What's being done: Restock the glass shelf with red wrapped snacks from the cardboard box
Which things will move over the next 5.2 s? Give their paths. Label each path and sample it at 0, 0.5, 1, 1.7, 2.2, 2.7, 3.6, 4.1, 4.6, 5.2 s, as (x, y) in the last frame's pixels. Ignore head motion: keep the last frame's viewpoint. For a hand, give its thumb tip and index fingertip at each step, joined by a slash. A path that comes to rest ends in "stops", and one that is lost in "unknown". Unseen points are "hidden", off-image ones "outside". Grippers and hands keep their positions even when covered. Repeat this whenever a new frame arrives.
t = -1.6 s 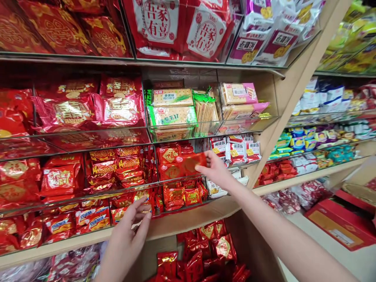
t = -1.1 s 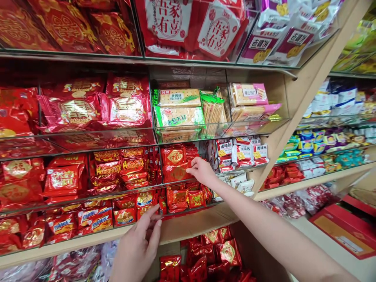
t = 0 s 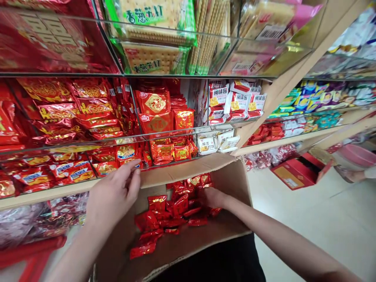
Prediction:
red snack packet with gold emblem: hidden (196, 198) (190, 194) (172, 98) (150, 103) (153, 102) stops
red snack packet with gold lettering: hidden hidden hidden hidden hidden hidden (177, 214) (195, 208) (189, 211) (212, 128)
left hand: (138, 173)/(139, 162) (140, 181)/(143, 168) (173, 180)/(173, 197) (132, 168)/(130, 158) (137, 172)/(136, 163) (140, 173)/(139, 163) (162, 211)/(168, 206) (155, 200)/(161, 203) (173, 197)/(175, 205) (140, 161)/(138, 157)
right hand: (204, 202)/(204, 205) (203, 199)/(201, 197) (204, 173)/(205, 185) (184, 97)/(186, 102) (158, 102)/(162, 94) (175, 136)/(173, 138) (192, 211)/(195, 211) (211, 185)/(208, 198) (206, 186)/(197, 197) (222, 133)/(224, 129)

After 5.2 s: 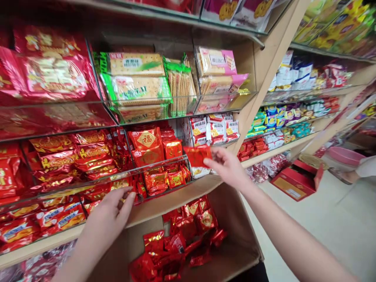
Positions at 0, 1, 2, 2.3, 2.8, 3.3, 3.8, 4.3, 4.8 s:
red snack packet with gold lettering: hidden hidden hidden hidden hidden (173, 235) (164, 227) (171, 126) hidden
left hand: (136, 194)/(134, 190) (138, 203)/(139, 199) (141, 200)/(140, 196) (142, 200)/(142, 196) (141, 201)/(142, 198) (162, 229)/(170, 225) (147, 219)/(156, 209) (136, 203)/(134, 198) (137, 205)/(135, 209)

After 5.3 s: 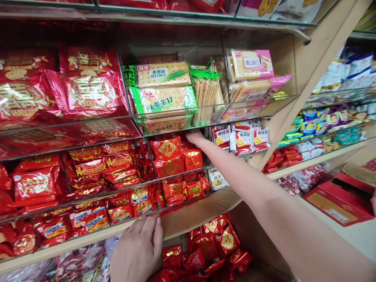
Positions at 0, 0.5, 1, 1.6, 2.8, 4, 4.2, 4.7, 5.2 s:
red snack packet with gold emblem: hidden hidden (217, 255) (208, 273) (182, 134) hidden hidden hidden hidden
left hand: (158, 222)/(157, 223) (161, 221)/(156, 227) (162, 244)/(166, 231) (194, 250)/(189, 278) (152, 225)/(152, 218) (146, 213)/(147, 211) (149, 216)/(149, 215) (156, 245)/(157, 231) (151, 255)/(157, 236)
right hand: (186, 134)/(184, 133) (221, 272)/(217, 279) (220, 254)/(222, 260) (218, 253)/(217, 260) (186, 131)/(187, 129) unknown

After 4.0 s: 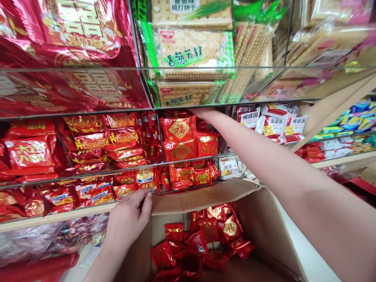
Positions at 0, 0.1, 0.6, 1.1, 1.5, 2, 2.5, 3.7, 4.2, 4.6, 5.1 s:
red snack packet with gold emblem: (217, 212) (217, 212) (217, 212) (217, 212) (226, 252) (205, 229) (198, 213) hidden hidden hidden hidden
left hand: (150, 195)/(151, 192) (154, 198)/(153, 196) (161, 228)/(161, 213) (156, 239)/(163, 221) (211, 261)/(207, 232) (208, 252)/(200, 231) (188, 215)/(185, 204) (147, 232)/(148, 217) (150, 234)/(150, 221) stops

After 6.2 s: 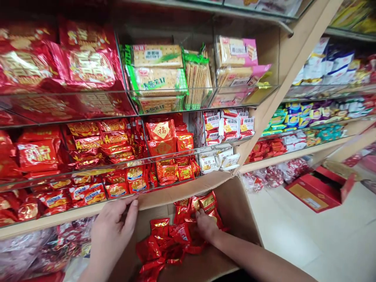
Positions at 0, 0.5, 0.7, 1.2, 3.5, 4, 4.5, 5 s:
red snack packet with gold emblem: (197, 213) (189, 225) (184, 218) (173, 214) hidden hidden hidden hidden
red snack packet with gold emblem: hidden hidden hidden hidden hidden hidden (176, 224) (177, 209)
left hand: (138, 203)/(137, 200) (167, 227)/(167, 209) (171, 208)/(174, 215) (162, 201)/(161, 213) (131, 198)/(134, 199) (131, 198)/(134, 200) (122, 212)/(123, 199) (162, 201)/(162, 216)
right hand: (197, 227)/(196, 219) (198, 223)/(205, 221) (197, 206)/(203, 217) (188, 232)/(179, 211) (164, 128)/(163, 123) (188, 254)/(182, 248) (189, 228)/(191, 236) (191, 205)/(180, 207)

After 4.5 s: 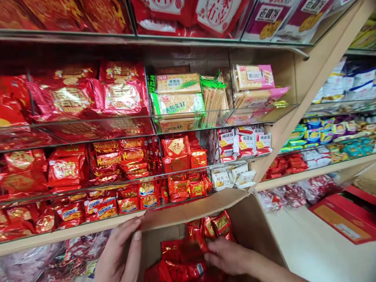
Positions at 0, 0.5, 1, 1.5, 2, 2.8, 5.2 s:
red snack packet with gold emblem: (193, 250) (198, 236) (203, 216) (199, 216) (215, 176) (196, 137) hidden
left hand: (141, 235)/(143, 220) (182, 225)/(181, 243) (173, 201)/(183, 194) (186, 212)/(178, 193) (155, 217)/(147, 198) (152, 218)/(152, 217) (149, 220)/(148, 219)
right hand: (208, 257)/(211, 267) (215, 233)/(200, 234) (218, 233)/(211, 216) (211, 217)/(207, 208) (224, 179)/(225, 171) (199, 138)/(204, 134) (217, 249)/(206, 222)

